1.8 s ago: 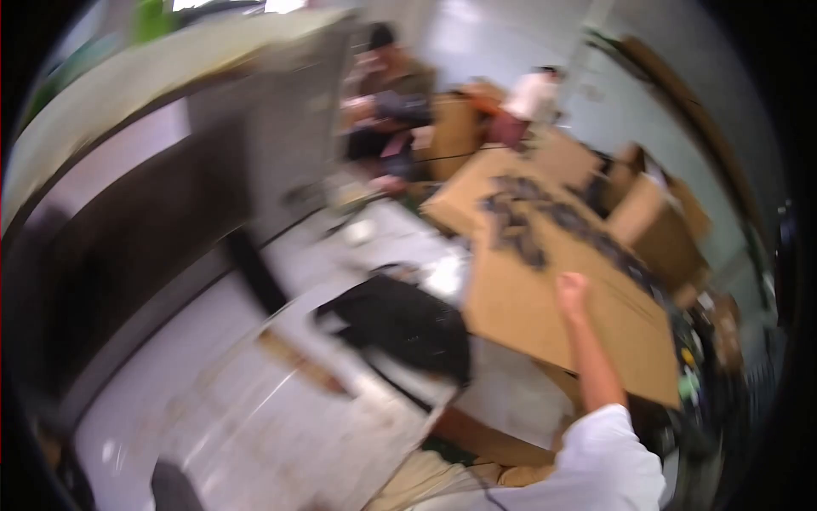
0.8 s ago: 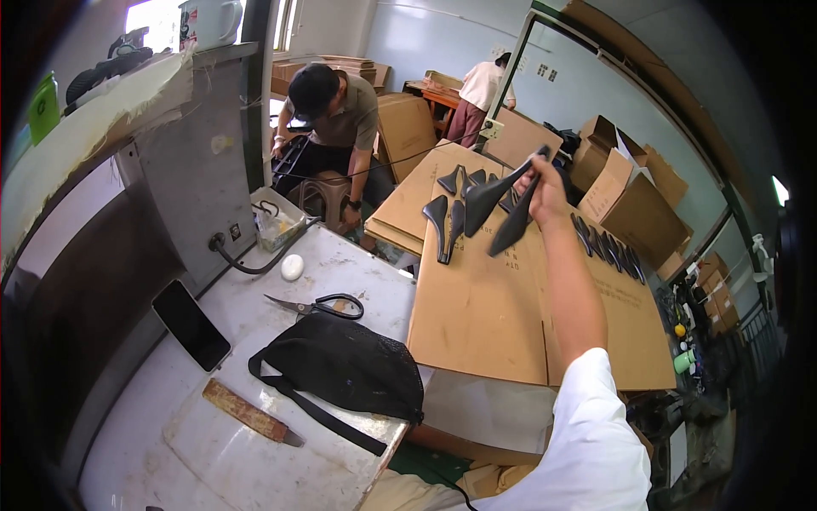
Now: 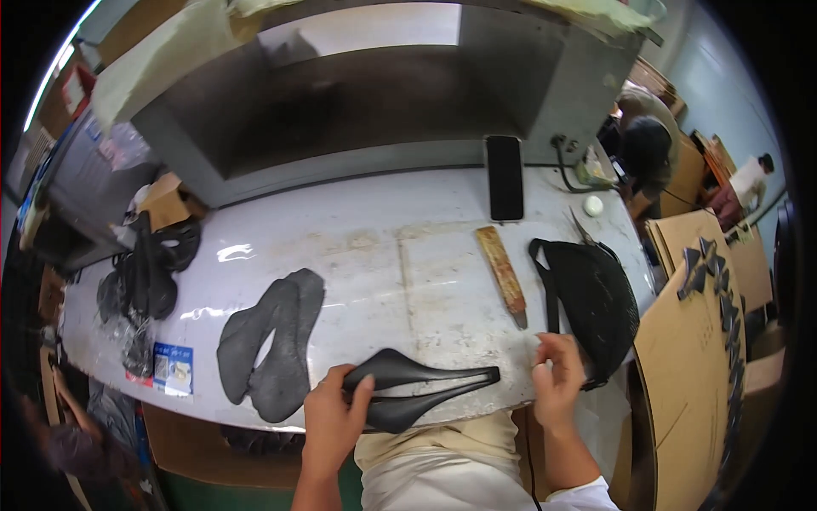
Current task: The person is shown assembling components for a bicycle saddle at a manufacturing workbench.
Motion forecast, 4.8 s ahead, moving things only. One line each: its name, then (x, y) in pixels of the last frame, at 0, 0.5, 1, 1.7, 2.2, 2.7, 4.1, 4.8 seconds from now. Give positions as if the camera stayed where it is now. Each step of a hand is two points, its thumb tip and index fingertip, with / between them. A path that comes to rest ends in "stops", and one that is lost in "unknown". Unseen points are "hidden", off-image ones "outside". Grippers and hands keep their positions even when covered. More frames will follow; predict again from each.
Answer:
black padded saddle base: (411, 388) (404, 385) (404, 385) (404, 385) (404, 385) (404, 385) (416, 396) (372, 377)
black saddle cover: (273, 345) (273, 345) (273, 346) (277, 355) (215, 400) (330, 504) (401, 402) (403, 399)
left hand: (370, 384)/(354, 376) (282, 330)/(275, 322) (284, 281)/(267, 291) (273, 295)/(276, 304) (181, 462)/(177, 437) (311, 510)/(317, 503) (391, 419)/(364, 367) (371, 414)/(340, 361)
right hand: (535, 366)/(543, 339) outside outside (289, 285)/(297, 279) (316, 284)/(323, 279) (349, 463)/(343, 432) (498, 375)/(511, 383) (489, 376)/(496, 366)

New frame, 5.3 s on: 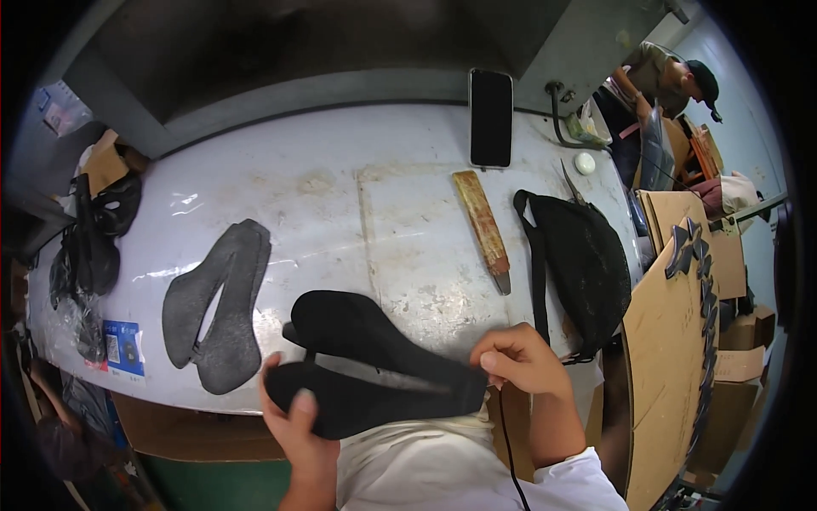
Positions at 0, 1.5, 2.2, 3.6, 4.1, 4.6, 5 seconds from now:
black padded saddle base: (291, 335) (522, 432) (549, 407) (518, 380) (522, 381) (508, 364) (450, 403)
black saddle cover: (364, 370) (454, 458) (557, 412) (536, 362) (532, 382) (514, 370) (458, 369)
left hand: (299, 390)/(275, 360) (380, 445)/(390, 433) (396, 443)/(401, 431) (405, 449)/(420, 417) (404, 450)/(419, 423) (418, 456)/(425, 425) (405, 388)/(368, 327)
right hand: (482, 350)/(477, 353) (439, 414)/(435, 393) (453, 445)/(440, 430) (448, 443)/(451, 429) (453, 421)/(453, 410) (458, 423)/(461, 409) (468, 452)/(468, 438)

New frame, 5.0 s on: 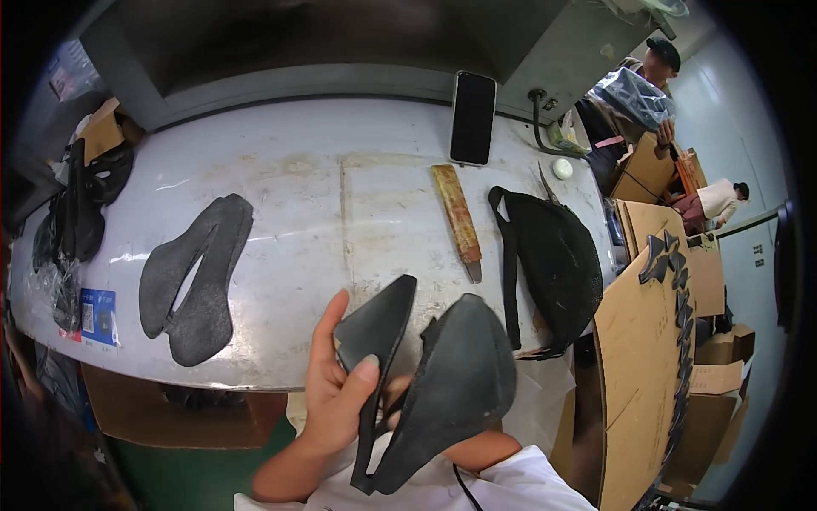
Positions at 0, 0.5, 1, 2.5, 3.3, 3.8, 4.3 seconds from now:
black padded saddle base: (419, 378) (417, 373) (421, 404) (402, 445) (428, 423) (400, 371) (321, 380)
black saddle cover: (428, 347) (421, 361) (450, 366) hidden (438, 378) (411, 352) (442, 390)
left hand: (374, 360)/(341, 302) (377, 372)/(339, 319) (383, 395)/(361, 332) (404, 444)/(411, 405) (395, 435)/(379, 367) (393, 437)/(304, 338) (208, 442)/(256, 404)
right hand: (437, 435)/(436, 421) (427, 449)/(426, 437) (426, 395)/(425, 383) (418, 452)/(425, 429) (412, 424)/(445, 328) (405, 409)/(403, 402) (437, 370)/(415, 361)

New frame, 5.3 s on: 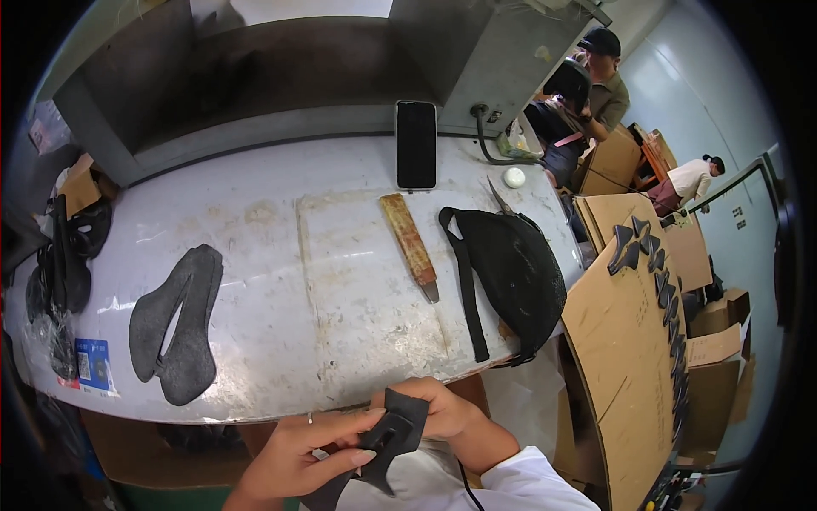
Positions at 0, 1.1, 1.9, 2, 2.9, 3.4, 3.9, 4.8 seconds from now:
black padded saddle base: (364, 460) (380, 463) (394, 451) (394, 449) (395, 434) (397, 421) (384, 405) (327, 350)
black saddle cover: (398, 428) (413, 432) (395, 460) (394, 460) (396, 455) (397, 438) (381, 408) (320, 349)
left hand: (367, 458)/(377, 414) (377, 455)/(388, 419) (363, 456)/(373, 420) (362, 456)/(372, 420) (363, 458)/(368, 417) (362, 461)/(356, 401) (354, 430)/(340, 382) (315, 388)/(270, 340)
right hand: (408, 425)/(386, 427) (379, 439)/(390, 427) (387, 430)/(382, 417) (382, 438)/(378, 423) (392, 440)/(362, 432) (384, 455)/(352, 406) (368, 453)/(341, 391) (363, 419)/(381, 456)

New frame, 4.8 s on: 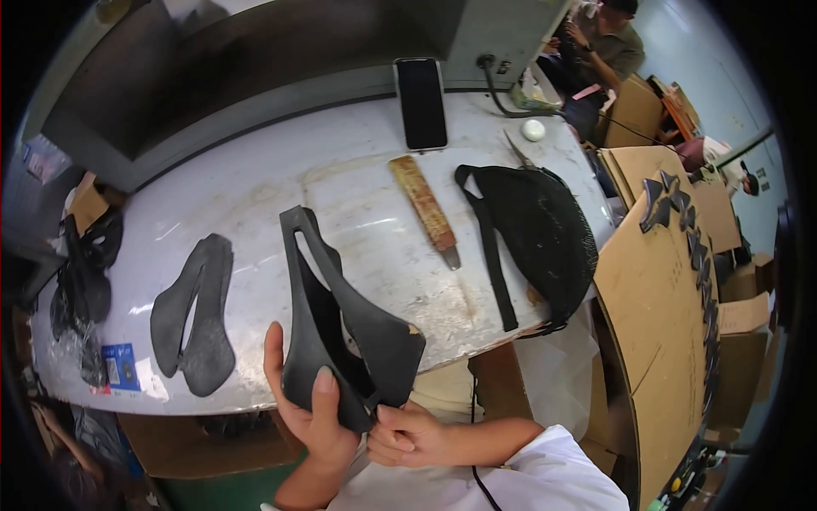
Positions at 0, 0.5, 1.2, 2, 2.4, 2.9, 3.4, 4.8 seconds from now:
black padded saddle base: (342, 332) (321, 331) (327, 331) (326, 360) (282, 345) hidden hidden hidden
black saddle cover: (334, 332) (321, 337) (332, 330) (365, 351) (338, 394) (307, 394) (303, 412) (310, 413)
left hand: (329, 375)/(282, 327) (316, 389)/(257, 342) (323, 373)/(279, 331) (332, 390)/(290, 351) (365, 411)/(352, 373) (354, 414)/(340, 353) (363, 426)/(357, 388) (274, 382)/(327, 340)
right hand: (384, 402)/(404, 439) (384, 403)/(398, 449) (420, 441)/(382, 376) (377, 441)/(395, 432) (367, 393)/(370, 384) (361, 371)/(365, 383) (355, 380)/(352, 400) (354, 365)/(357, 382)

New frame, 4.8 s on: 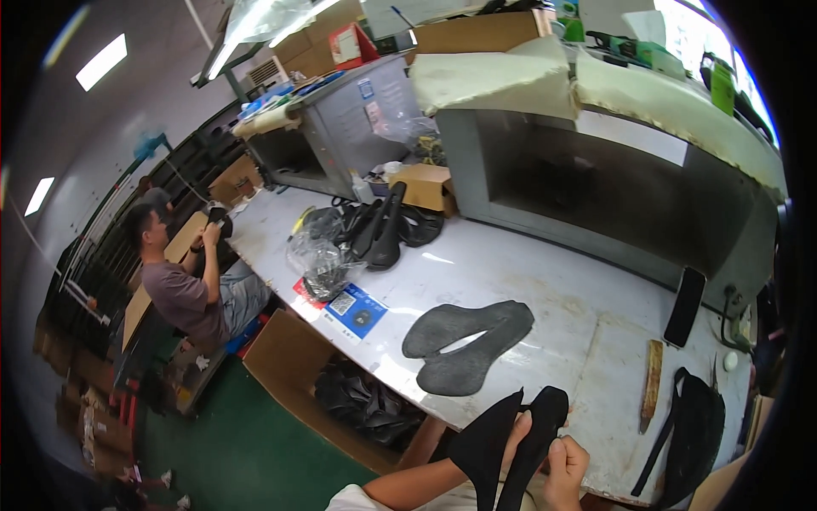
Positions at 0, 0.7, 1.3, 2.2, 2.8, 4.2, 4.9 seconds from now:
black padded saddle base: hidden hidden hidden hidden hidden (518, 402) (528, 416)
black saddle cover: (508, 454) (491, 443) (515, 445) (534, 473) (530, 494) (521, 398) (531, 409)
left hand: (539, 416)/(572, 417) (540, 418)/(556, 411) (550, 421)/(571, 415) (538, 437)/(571, 422) (548, 452)/(543, 449) (532, 431)/(531, 396) (521, 432)/(531, 410)
right hand: (551, 447)/(541, 459) (548, 438)/(541, 453) (562, 456)/(554, 471) (581, 440)/(579, 444) (577, 434)/(571, 444) (574, 472)/(575, 461) (559, 485)/(589, 455)

